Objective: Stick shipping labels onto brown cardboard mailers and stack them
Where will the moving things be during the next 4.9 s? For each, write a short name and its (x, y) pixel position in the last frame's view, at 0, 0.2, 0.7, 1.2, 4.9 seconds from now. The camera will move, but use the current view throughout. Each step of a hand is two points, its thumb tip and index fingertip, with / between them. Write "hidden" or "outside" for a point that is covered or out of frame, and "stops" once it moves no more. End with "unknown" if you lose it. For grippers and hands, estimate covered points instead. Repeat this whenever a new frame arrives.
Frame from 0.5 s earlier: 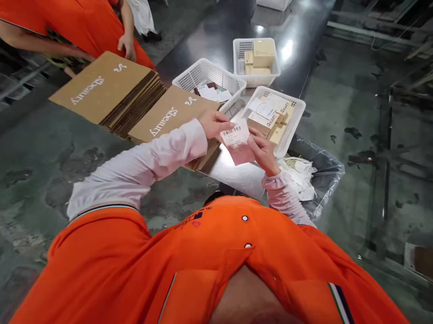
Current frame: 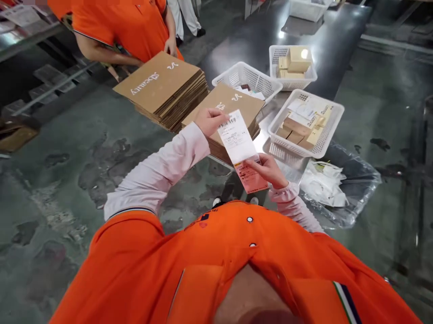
strip of white shipping labels: (242, 150) (212, 156) (162, 154) (199, 163) (190, 155)
brown cardboard mailer: (227, 112) (227, 112) (227, 112) (227, 112) (261, 171)
left hand: (231, 117)/(226, 121) (202, 115)/(197, 120) (168, 127)/(174, 121) (204, 149)/(206, 151) (198, 144)/(205, 142)
right hand: (245, 162)/(245, 165) (216, 163)/(221, 169) (175, 158)/(185, 161) (206, 151)/(207, 150) (242, 179)/(260, 169)

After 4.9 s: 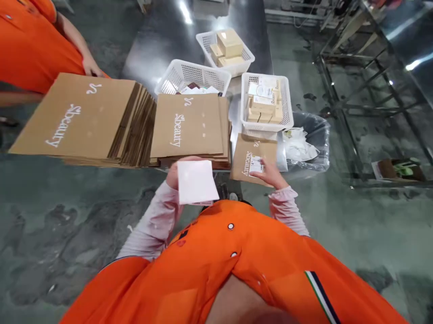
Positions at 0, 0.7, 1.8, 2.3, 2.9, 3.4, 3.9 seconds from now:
strip of white shipping labels: (197, 182) (202, 188) (164, 127) (173, 137) (183, 149) (204, 180) (199, 170)
brown cardboard mailer: (187, 125) (187, 125) (197, 127) (189, 104) (261, 160) (257, 160) (257, 160)
white shipping label: hidden (200, 173) (186, 126) (198, 117) (265, 166) (257, 167) hidden
white shipping label: hidden hidden hidden hidden (185, 140) (205, 179) (199, 134)
left hand: (197, 165)/(199, 160) (202, 164)/(201, 165) (155, 133)/(161, 138) unknown
right hand: (247, 175)/(255, 158) (198, 165)/(199, 162) (187, 152)/(181, 139) (222, 134)/(227, 125) (257, 164)/(268, 155) (201, 164)/(203, 162) (198, 124)/(205, 115)

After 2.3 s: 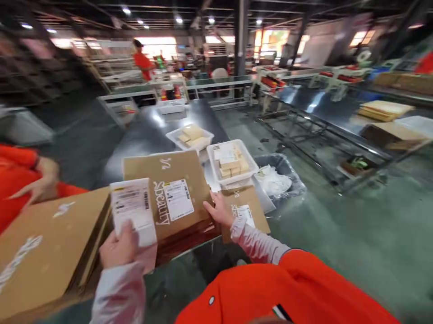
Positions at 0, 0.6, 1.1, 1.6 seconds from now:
strip of white shipping labels: (157, 227) (169, 236) (198, 263) (191, 252)
brown cardboard mailer: (169, 191) (248, 213) (241, 217) (241, 217)
white shipping label: (179, 199) (254, 217) (244, 223) hidden
white shipping label: hidden (169, 226) (198, 262) (183, 211)
right hand: (204, 203)/(207, 193) (247, 218)/(253, 204) (190, 245)/(193, 240) (181, 201)/(185, 191)

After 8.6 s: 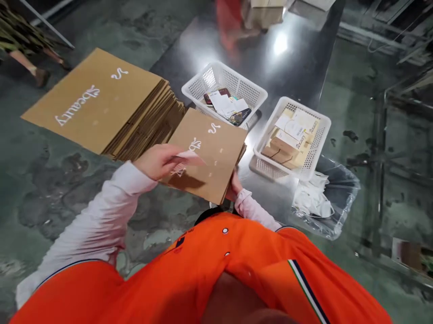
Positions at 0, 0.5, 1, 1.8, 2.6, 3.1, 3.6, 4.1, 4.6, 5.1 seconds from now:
white paper slip: (187, 157) (196, 167) (193, 165) (194, 152) stops
pen with black tip: hidden hidden hidden (196, 123) (194, 136) (196, 135) stops
left hand: (179, 159)/(185, 156) (189, 139)/(192, 129) (187, 164)/(190, 159) (179, 161)/(186, 155) stops

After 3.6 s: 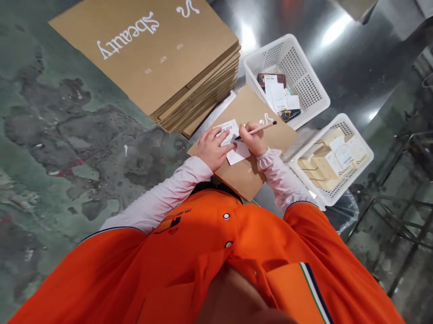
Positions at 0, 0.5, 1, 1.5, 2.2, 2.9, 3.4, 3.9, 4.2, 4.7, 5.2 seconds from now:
white paper slip: (233, 141) (232, 141) (232, 142) (232, 142) (214, 172) (267, 79) stops
white paper slip with barcode: (342, 150) (342, 150) (342, 150) (342, 150) (342, 150) (342, 149) (346, 157) (348, 143) (268, 144) (237, 144) (237, 145)
pen with black tip: (257, 130) (257, 129) (259, 129) (259, 128) (285, 126) (366, 168) (354, 176) (367, 166) (297, 143) (277, 130) (262, 133)
left hand: (229, 150)/(233, 146) (228, 150)/(234, 146) (228, 150)/(234, 146) (228, 150)/(234, 146) (213, 171)/(224, 171) (332, 131)/(325, 119) (330, 152)/(332, 150) (299, 101)/(299, 95) (300, 74)/(299, 69) (239, 151)/(238, 145) (237, 158)/(238, 151)
right hand: (239, 125)/(247, 137) (240, 124)/(249, 137) (240, 121)/(250, 136) (242, 122)/(251, 135) (284, 107)/(267, 121) (356, 158)/(343, 161) (350, 164)/(338, 166) (355, 149)/(339, 158) (276, 144)/(275, 146) (270, 113)/(262, 134) (241, 123)/(251, 140)

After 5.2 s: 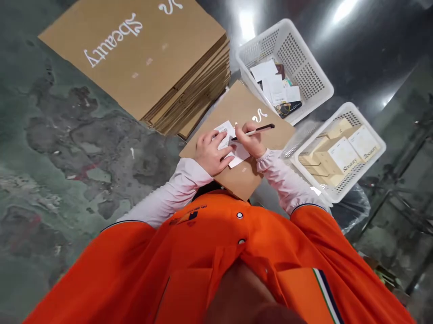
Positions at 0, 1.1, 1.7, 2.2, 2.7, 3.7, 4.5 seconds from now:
white paper slip with barcode: (231, 144) (232, 144) (231, 144) (231, 144) (229, 145) (226, 136) (254, 163)
pen with black tip: (254, 131) (255, 131) (255, 130) (256, 130) (256, 127) (271, 88) (271, 88)
left hand: (231, 158)/(233, 150) (233, 157)/(234, 148) (233, 157)/(233, 149) (232, 157)/(232, 148) (232, 157)/(232, 148) (222, 147)/(217, 125) (235, 149)/(237, 127)
right hand: (232, 122)/(245, 138) (235, 123)/(245, 138) (235, 123)/(248, 137) (236, 123)/(247, 136) (238, 124)/(248, 134) (244, 111)/(255, 115) (262, 172)/(261, 174)

